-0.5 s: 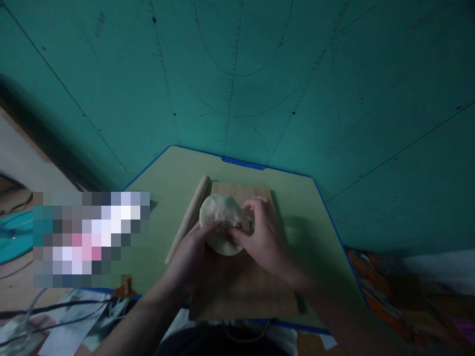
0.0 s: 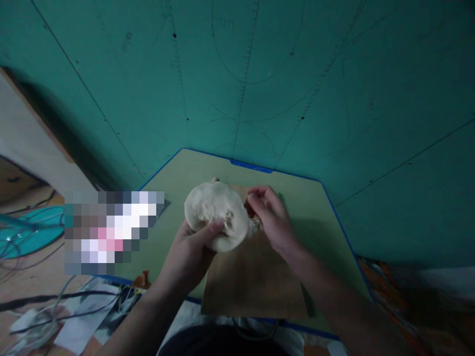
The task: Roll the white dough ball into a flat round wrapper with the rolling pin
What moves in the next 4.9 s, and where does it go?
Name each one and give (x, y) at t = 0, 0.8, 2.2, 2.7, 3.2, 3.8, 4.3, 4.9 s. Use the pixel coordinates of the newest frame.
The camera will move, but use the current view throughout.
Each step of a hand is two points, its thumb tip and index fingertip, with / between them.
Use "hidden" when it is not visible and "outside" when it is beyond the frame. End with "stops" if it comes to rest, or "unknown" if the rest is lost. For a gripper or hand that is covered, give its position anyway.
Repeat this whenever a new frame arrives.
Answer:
flat round white dough: (216, 216) (180, 221) (228, 196) stops
wooden rolling pin: (216, 180) (227, 182) (288, 221) (297, 236) (301, 230) (300, 215) (300, 226) (309, 224)
left hand: (224, 221)/(217, 208) (190, 212)/(186, 205) (264, 275)/(249, 224) (260, 268)/(241, 224) (260, 269)/(242, 223) (257, 254)/(245, 221) (265, 230)/(269, 229) (232, 206)/(235, 201)
right hand: (254, 194)/(254, 194) (216, 177)/(214, 169) (293, 234)/(282, 225) (306, 245)/(292, 235) (298, 233)/(299, 236) (301, 222)/(304, 225) (303, 239)/(293, 230) (307, 231)/(300, 228)

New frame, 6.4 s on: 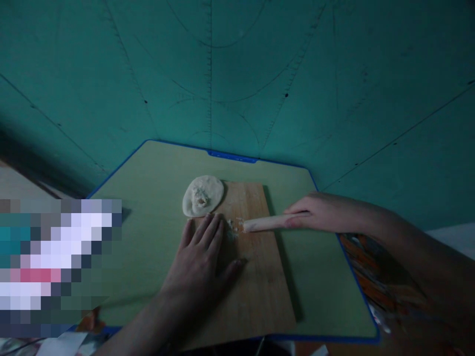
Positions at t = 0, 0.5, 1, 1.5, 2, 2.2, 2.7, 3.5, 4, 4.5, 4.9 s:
wooden rolling pin: (282, 222) (264, 226) (272, 230) (274, 239) (271, 238) (261, 237) (271, 251) (281, 234) (267, 221) (275, 228) (260, 224)
small white dough scraps: (235, 227) (231, 222) (234, 224) (235, 225) (235, 225) (233, 223) (225, 236) (228, 230) hidden hidden hidden
left hand: (239, 261)/(226, 219) (239, 260)/(226, 221) (241, 260)/(226, 221) (239, 259)/(226, 220) (239, 259)/(228, 221) (231, 253)/(224, 222) (222, 244)/(227, 236) (206, 221)/(215, 203) (219, 237)/(224, 222) (218, 237)/(224, 227) (218, 237)/(224, 226)
right hand: (282, 224)/(296, 233) (265, 227)/(281, 235) (270, 231)/(289, 242) (271, 242)/(287, 254) (264, 239)/(286, 250) (257, 240)/(276, 250) (273, 255)/(277, 263) (276, 233)/(289, 247) (256, 220)/(279, 233) (272, 228)/(290, 240) (258, 223)/(275, 234)

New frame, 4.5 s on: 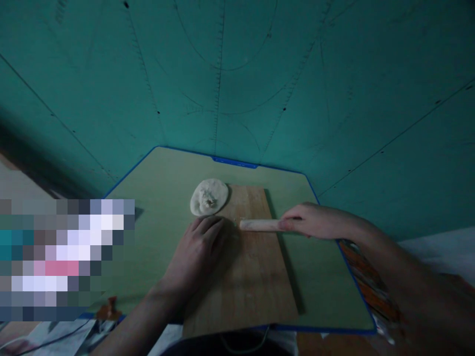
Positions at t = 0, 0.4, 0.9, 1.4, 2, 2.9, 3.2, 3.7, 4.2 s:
wooden rolling pin: (278, 225) (264, 222) (288, 226) (293, 217) (275, 208) (266, 223) (270, 222) (284, 221) (270, 214)
small white dough scraps: hidden hidden hidden hidden hidden (227, 221) (224, 229) (210, 202) hidden
left hand: (225, 233)/(230, 225) (225, 234)/(230, 224) (226, 234)/(230, 227) (226, 235)/(231, 229) (227, 233)/(233, 226) (232, 226)/(235, 227) (222, 224)/(217, 229) (206, 199)/(209, 201) (214, 210)/(218, 199)
right hand: (275, 225)/(292, 237) (263, 221)/(278, 232) (283, 226)/(304, 239) (285, 217)/(302, 228) (272, 211)/(283, 214) (271, 227)/(260, 230) (275, 228)/(268, 225) (285, 224)/(283, 230) (265, 213)/(279, 223)

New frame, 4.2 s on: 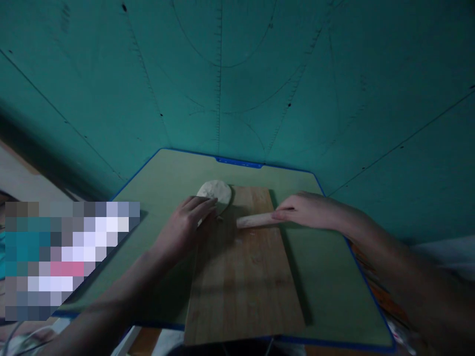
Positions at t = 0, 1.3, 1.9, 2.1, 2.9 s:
wooden rolling pin: (273, 218) (267, 236) (277, 230) (290, 220) (285, 228)
left hand: (215, 214)/(219, 203) (191, 218)/(190, 234) (215, 235)/(201, 264) (235, 237)/(225, 266) (255, 234)/(251, 254)
right hand: (268, 217)/(284, 226) (264, 231)/(282, 246) (279, 227)/(292, 244) (276, 236)/(280, 238) (262, 233)/(271, 224)

